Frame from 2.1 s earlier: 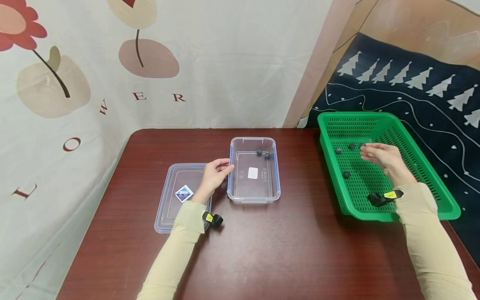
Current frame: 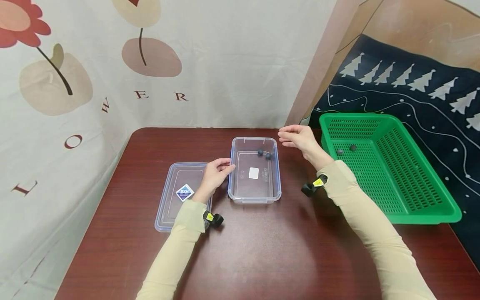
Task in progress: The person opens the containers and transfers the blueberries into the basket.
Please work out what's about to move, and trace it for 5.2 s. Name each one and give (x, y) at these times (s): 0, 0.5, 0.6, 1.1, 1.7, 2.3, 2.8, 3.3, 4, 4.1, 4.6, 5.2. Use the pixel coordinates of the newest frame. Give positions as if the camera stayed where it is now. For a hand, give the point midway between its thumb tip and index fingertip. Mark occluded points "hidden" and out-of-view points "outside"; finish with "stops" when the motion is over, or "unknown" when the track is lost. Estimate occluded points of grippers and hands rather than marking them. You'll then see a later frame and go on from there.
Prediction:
dark blueberry: (260, 153) (260, 153) (260, 153) hidden hidden hidden (252, 155) (252, 155) (251, 156) (251, 155) (254, 144) (283, 127)
right hand: (274, 132) (257, 140) (255, 141) (249, 147) (250, 149) (248, 151) (246, 154) (245, 154) (245, 156) (245, 155) (248, 144) (278, 128)

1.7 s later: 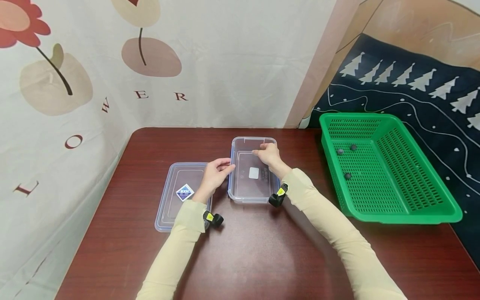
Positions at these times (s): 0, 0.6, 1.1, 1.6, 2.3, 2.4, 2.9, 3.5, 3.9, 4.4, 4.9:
dark blueberry: hidden hidden (252, 154) (252, 155) (251, 156) (251, 155) (254, 144) (283, 127) (308, 126) (341, 128) (359, 139)
right hand: (250, 149) (248, 151) (246, 154) (245, 154) (245, 156) (245, 155) (248, 144) (278, 128) (303, 126) (335, 128) (354, 138)

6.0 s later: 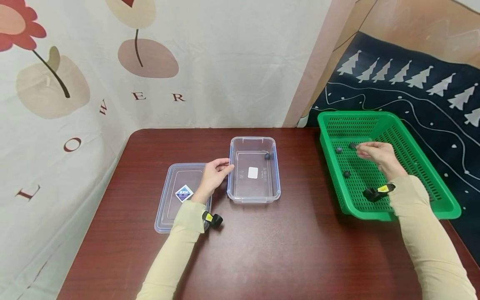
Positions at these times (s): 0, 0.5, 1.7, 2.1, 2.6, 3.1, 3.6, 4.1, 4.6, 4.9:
right hand: (352, 145) (344, 137) (281, 130) (268, 136) (255, 144) (253, 149) stops

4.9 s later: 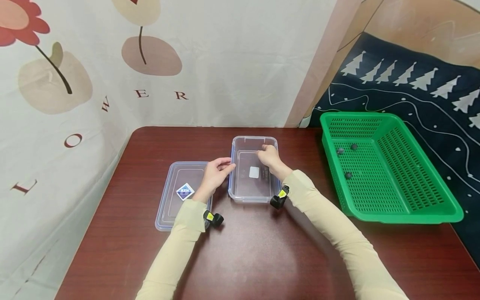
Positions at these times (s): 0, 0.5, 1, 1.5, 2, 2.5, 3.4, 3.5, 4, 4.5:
dark blueberry: hidden hidden (253, 161) (251, 164) (255, 154) (273, 138) (334, 131) (341, 132) (360, 142) (362, 145)
right hand: (252, 148) (251, 155) (248, 165) (245, 166) (249, 152) (266, 137) (329, 128) (336, 129) (356, 138) (355, 141)

